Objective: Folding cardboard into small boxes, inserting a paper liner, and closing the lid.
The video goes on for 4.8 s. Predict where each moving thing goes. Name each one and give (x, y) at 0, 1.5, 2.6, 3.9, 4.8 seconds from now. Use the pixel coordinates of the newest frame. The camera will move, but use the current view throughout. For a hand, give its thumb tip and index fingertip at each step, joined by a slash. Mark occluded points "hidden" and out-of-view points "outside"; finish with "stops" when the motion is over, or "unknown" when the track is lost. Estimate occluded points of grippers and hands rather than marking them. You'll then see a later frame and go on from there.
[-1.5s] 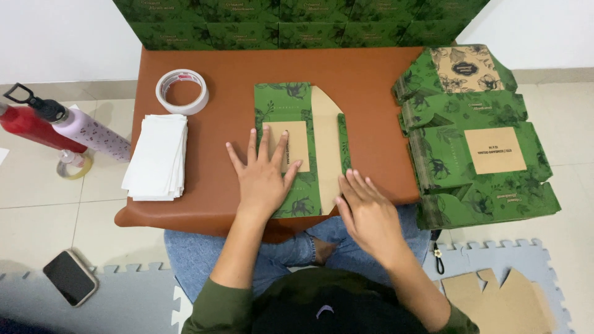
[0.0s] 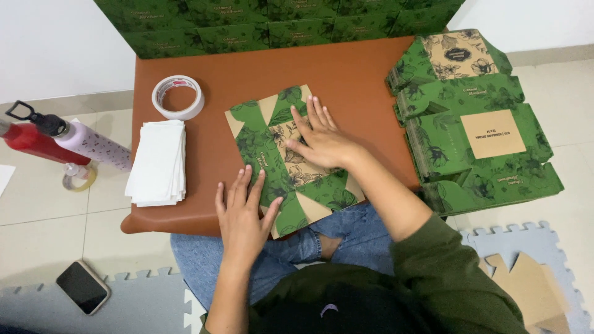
green printed cardboard box blank: (290, 162) (302, 113) (300, 121) (291, 120) (284, 123)
left hand: (283, 199)/(264, 174) (251, 171)/(260, 156) (328, 191)/(314, 169) (341, 186)/(320, 149) (330, 188)/(313, 156)
right hand: (284, 139)/(294, 109) (375, 159)/(367, 155) (353, 190)/(337, 182) (331, 131)/(316, 113) (334, 190)/(323, 168)

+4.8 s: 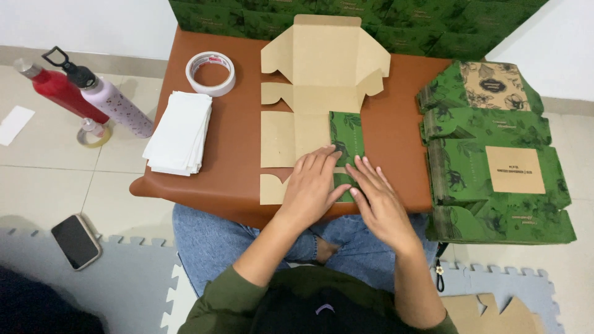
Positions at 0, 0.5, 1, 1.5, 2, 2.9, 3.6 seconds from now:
green printed cardboard box blank: (317, 116) (320, 116) (321, 114) (329, 114) (329, 113) (333, 114) (328, 136)
left hand: (349, 188)/(339, 153) (288, 197)/(279, 192) (307, 183)/(293, 169) (308, 187)/(305, 159) (310, 144)/(305, 131) (314, 103)/(309, 80) (304, 122)/(285, 105)
right hand: (353, 191)/(346, 167) (347, 190)/(343, 168) (316, 209)/(322, 170) (311, 214)/(323, 165) (313, 196)/(326, 158) (315, 195)/(324, 157) (391, 154)/(391, 133)

